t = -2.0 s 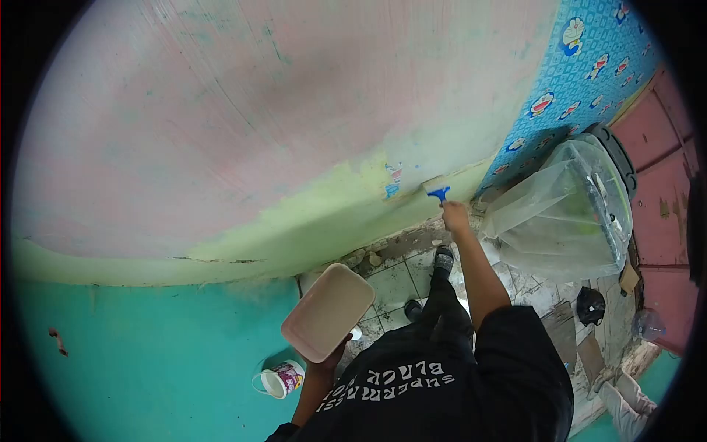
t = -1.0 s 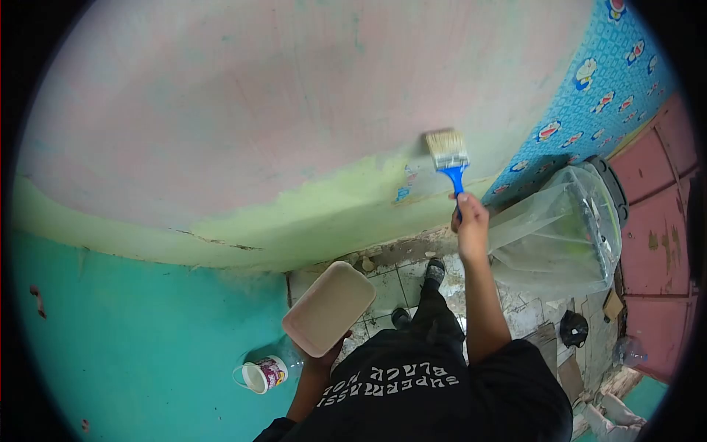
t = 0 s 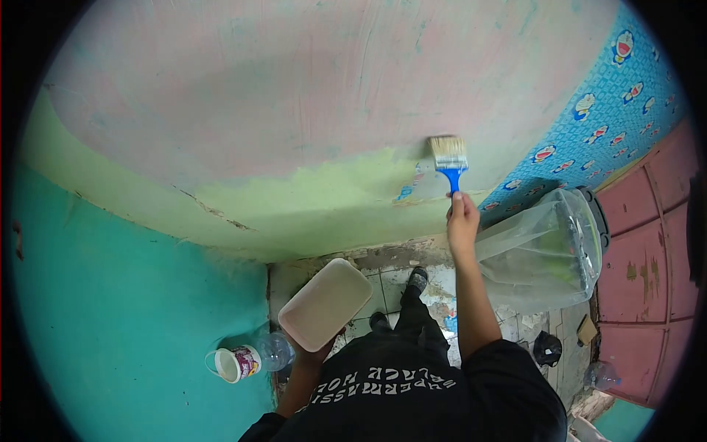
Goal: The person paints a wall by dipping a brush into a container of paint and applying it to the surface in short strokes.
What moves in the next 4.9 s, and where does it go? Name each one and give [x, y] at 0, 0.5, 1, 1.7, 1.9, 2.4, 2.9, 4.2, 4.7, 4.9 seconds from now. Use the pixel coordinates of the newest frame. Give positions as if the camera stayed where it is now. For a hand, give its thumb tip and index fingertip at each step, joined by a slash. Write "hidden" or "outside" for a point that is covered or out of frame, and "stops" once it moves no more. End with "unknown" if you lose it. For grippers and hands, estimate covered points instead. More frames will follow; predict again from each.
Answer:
blue-handled paintbrush: [452, 173] [430, 219] [448, 175] [459, 160] [440, 200] [470, 153] [436, 226] [419, 195] [427, 168] [413, 197]
rectangular plastic paint tray: [325, 305] [330, 298] [335, 295] [332, 296] [328, 299] [325, 295] [332, 298] [319, 300] stops
left hand: [335, 327]/[328, 307] [338, 313]/[322, 293] [354, 318]/[337, 291] [347, 317]/[333, 293] [346, 316]/[332, 297] [318, 310]/[316, 290] [305, 311]/[315, 292] [275, 314]/[303, 293] [271, 311]/[303, 290] [271, 309]/[304, 288]
right hand: [454, 193]/[445, 197] [433, 222]/[432, 229] [452, 194]/[444, 200] [465, 182]/[455, 190] [444, 213]/[438, 220] [483, 174]/[473, 184] [439, 228]/[437, 236] [429, 210]/[421, 219] [437, 193]/[427, 204] [424, 211]/[416, 224]

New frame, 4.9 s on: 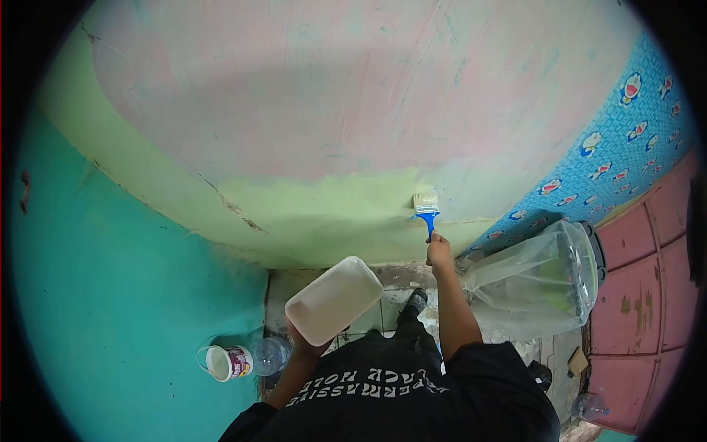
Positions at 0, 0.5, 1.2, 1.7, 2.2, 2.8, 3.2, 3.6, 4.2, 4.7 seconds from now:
blue-handled paintbrush: [429, 217] [453, 182] [452, 172] [433, 201] [423, 237] [426, 235] [435, 194] [425, 225] [425, 238] [426, 228]
left hand: [287, 306]/[321, 290] [295, 318]/[318, 292] [316, 320]/[325, 300] [310, 318]/[322, 298] [289, 316]/[316, 301] [309, 320]/[323, 302] [333, 325]/[326, 305] [333, 320]/[332, 300] stops
right hand: [437, 230]/[428, 242] [461, 204]/[451, 219] [457, 202]/[446, 216] [442, 216]/[434, 228] [429, 239]/[424, 250] [430, 240]/[428, 251] [440, 216]/[431, 229] [431, 234]/[426, 246] [429, 243]/[424, 253] [432, 238]/[427, 250]

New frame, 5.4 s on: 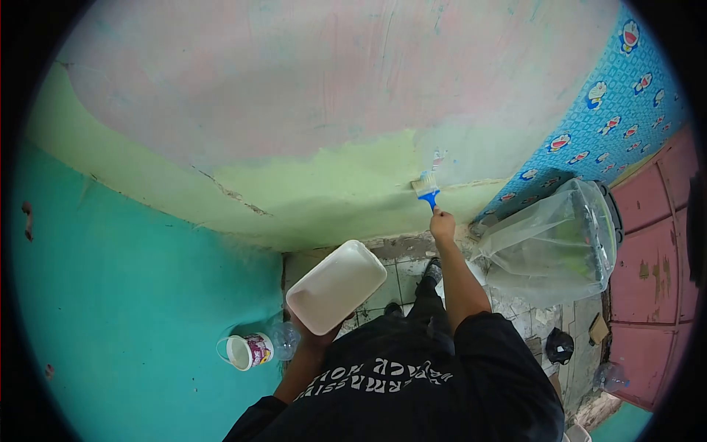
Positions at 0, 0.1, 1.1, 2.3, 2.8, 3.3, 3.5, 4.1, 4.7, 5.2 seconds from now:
blue-handled paintbrush: [430, 197] [432, 202] [450, 243] [411, 245] [362, 239] [424, 200] [428, 170] [425, 153] [420, 167] [417, 191]
rectangular plastic paint tray: [336, 287] [335, 288] [385, 256] [383, 258] [323, 245] [324, 239] [323, 242] [328, 251] [322, 252] [319, 251]
left hand: [315, 307]/[329, 285] [318, 310]/[331, 287] [350, 272]/[365, 246] [339, 274]/[366, 249] [282, 250]/[308, 232] [297, 246]/[313, 231] [296, 250]/[314, 234] [325, 267]/[326, 250] [330, 273]/[323, 251] [330, 276]/[319, 249]
right hand: [437, 206]/[435, 218] [438, 209]/[436, 222] [489, 252]/[483, 247] [438, 224]/[434, 221] [407, 241]/[397, 236] [428, 220]/[425, 214] [430, 190]/[430, 187] [427, 172]/[422, 175] [424, 183]/[420, 187] [421, 200]/[421, 205]

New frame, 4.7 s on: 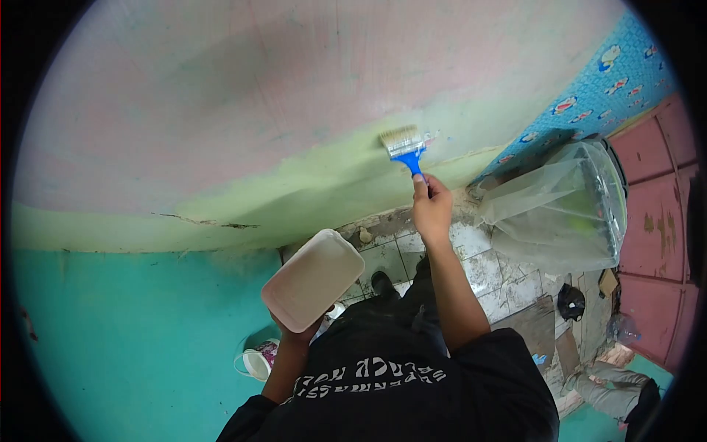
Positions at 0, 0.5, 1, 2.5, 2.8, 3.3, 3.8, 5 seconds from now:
blue-handled paintbrush: [411, 160] [409, 181] [413, 184] [419, 163] [410, 199] [407, 188] [413, 165] [428, 156]
rectangular plastic paint tray: [313, 281] [308, 281] [306, 281] [304, 273] [307, 273] [299, 271] [301, 270] [283, 283]
left hand: [327, 305]/[314, 278] [327, 307]/[309, 278] [309, 306]/[307, 278] [319, 296]/[303, 270] [307, 293]/[302, 269] [312, 293]/[302, 273] [304, 293]/[299, 268] [274, 304]/[280, 279]
right hand: [418, 181]/[414, 184] [415, 192]/[416, 196] [417, 194]/[419, 197] [426, 179]/[422, 188] [414, 200]/[416, 205] [414, 197]/[414, 204] [419, 183]/[414, 186] [436, 173]/[427, 182]

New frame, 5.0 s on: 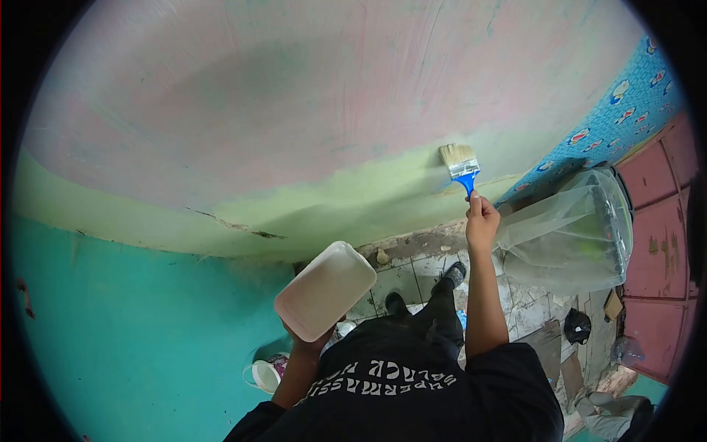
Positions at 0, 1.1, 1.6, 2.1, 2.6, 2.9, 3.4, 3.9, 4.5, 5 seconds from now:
blue-handled paintbrush: [466, 179] [448, 195] [436, 217] [444, 186] [474, 169] [443, 209] [447, 180] [468, 212] [526, 262] [517, 281]
rectangular plastic paint tray: [325, 291] [335, 291] [325, 293] [318, 297] [323, 294] [330, 293] [328, 301] [362, 290] [452, 266] [482, 265]
left hand: [315, 311]/[320, 287] [307, 304]/[323, 280] [297, 307]/[310, 285] [304, 315]/[307, 285] [321, 311]/[313, 282] [326, 312]/[318, 285] [292, 322]/[316, 291] [315, 311]/[342, 286] [400, 279]/[430, 251] [427, 280]/[458, 252]
right hand: [473, 195]/[464, 203] [458, 201]/[456, 211] [443, 217]/[443, 225] [450, 203]/[448, 204] [478, 189]/[468, 194] [449, 216]/[449, 222] [449, 202]/[446, 203] [477, 232]/[477, 230] [564, 276]/[561, 274] [538, 266]/[536, 260]

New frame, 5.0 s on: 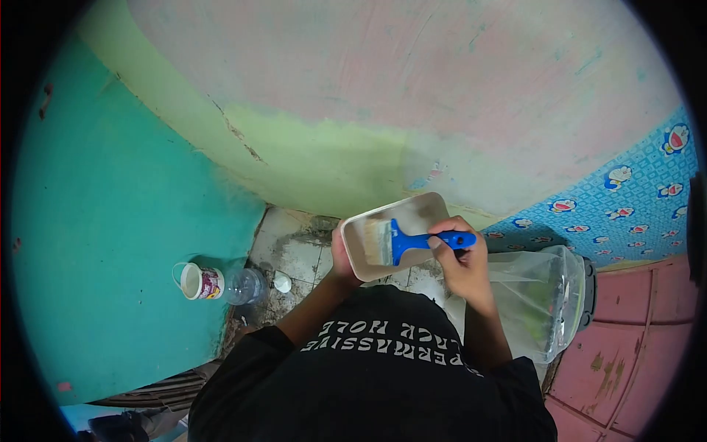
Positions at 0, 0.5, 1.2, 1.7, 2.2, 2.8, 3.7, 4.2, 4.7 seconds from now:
blue-handled paintbrush: [407, 242] [421, 243] [458, 241] [401, 237] [366, 211] [416, 221] [426, 199] [430, 206] [428, 218]
rectangular plastic paint tray: [395, 235] [399, 242] [384, 237] [354, 213] [319, 190] [299, 193] [305, 200] [308, 207] [322, 208]
left hand: [343, 221]/[380, 213] [347, 226]/[391, 220] [344, 236]/[378, 220] [309, 222]/[346, 201] [284, 190]/[316, 185] [270, 188]/[294, 185] [304, 230]/[304, 199] [303, 234]/[306, 205] [318, 241]/[324, 209]
right hand: [432, 240]/[431, 233] [448, 237]/[446, 235] [496, 245]/[493, 240] [433, 262]/[432, 253] [373, 243]/[379, 236] [413, 236]/[409, 237] [425, 210]/[421, 215] [427, 214]/[424, 218] [431, 226]/[427, 232]

